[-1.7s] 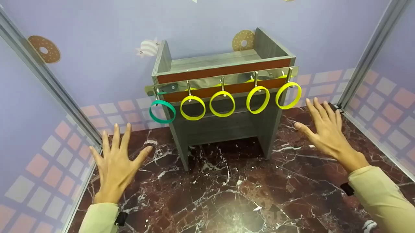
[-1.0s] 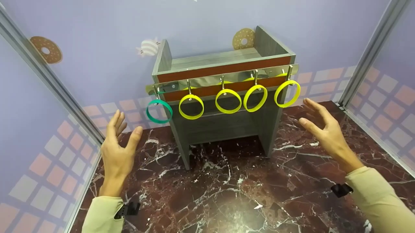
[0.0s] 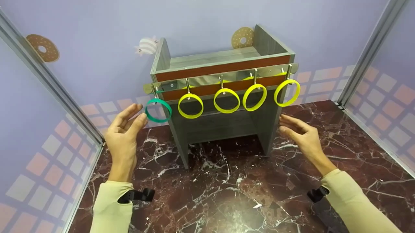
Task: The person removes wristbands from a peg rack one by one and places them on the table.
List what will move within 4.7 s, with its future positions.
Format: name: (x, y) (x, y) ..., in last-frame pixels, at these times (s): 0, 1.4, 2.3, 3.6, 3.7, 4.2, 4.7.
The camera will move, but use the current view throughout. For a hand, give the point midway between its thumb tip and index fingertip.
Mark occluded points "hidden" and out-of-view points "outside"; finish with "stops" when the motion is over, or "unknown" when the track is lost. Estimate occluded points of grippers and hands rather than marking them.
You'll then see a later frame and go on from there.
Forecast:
green wristband: (158, 111) (160, 111) (153, 111) (157, 149) (158, 151) (164, 161) (169, 166)
left hand: (139, 109) (146, 105) (135, 106) (144, 144) (145, 146) (152, 156) (158, 160)
right hand: (280, 120) (271, 123) stops

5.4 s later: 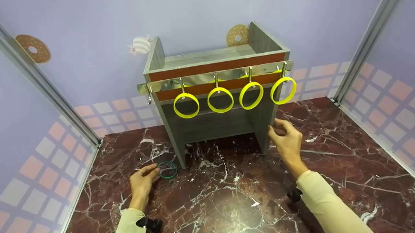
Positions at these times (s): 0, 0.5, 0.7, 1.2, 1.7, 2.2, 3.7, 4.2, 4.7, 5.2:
yellow wristband: (186, 106) (186, 106) (186, 106) (186, 106) (186, 106) (186, 106) (184, 103) (176, 109) (161, 121) (153, 131)
left hand: (156, 164) (157, 165) (158, 166) (157, 161) (161, 139) (169, 119) (171, 103) (162, 108) (147, 121) (140, 131)

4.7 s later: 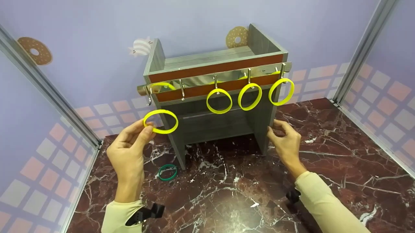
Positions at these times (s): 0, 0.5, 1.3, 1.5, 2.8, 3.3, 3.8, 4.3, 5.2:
yellow wristband: (161, 122) (153, 132) (144, 147) (144, 151) (146, 172) (147, 174) stops
left hand: (147, 122) (140, 131) (133, 145) (132, 149) (134, 169) (137, 172) (138, 174) (136, 172) (146, 152)

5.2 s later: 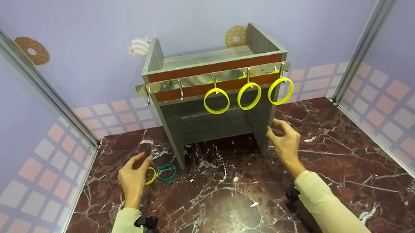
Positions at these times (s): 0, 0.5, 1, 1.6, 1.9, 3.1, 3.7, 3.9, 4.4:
left hand: (145, 152) (152, 144) (160, 139) (168, 136) stops
right hand: (266, 122) (267, 122) (267, 122) (267, 122) (267, 123) (267, 122) (274, 109) (277, 105) (287, 90)

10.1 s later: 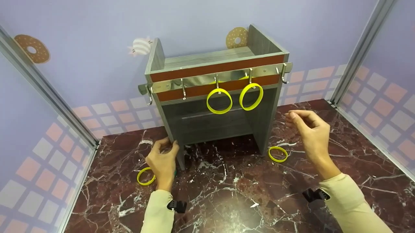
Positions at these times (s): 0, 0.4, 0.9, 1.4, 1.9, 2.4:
right hand: (288, 111) (281, 109) (270, 105) (261, 100) (256, 100) (263, 94)

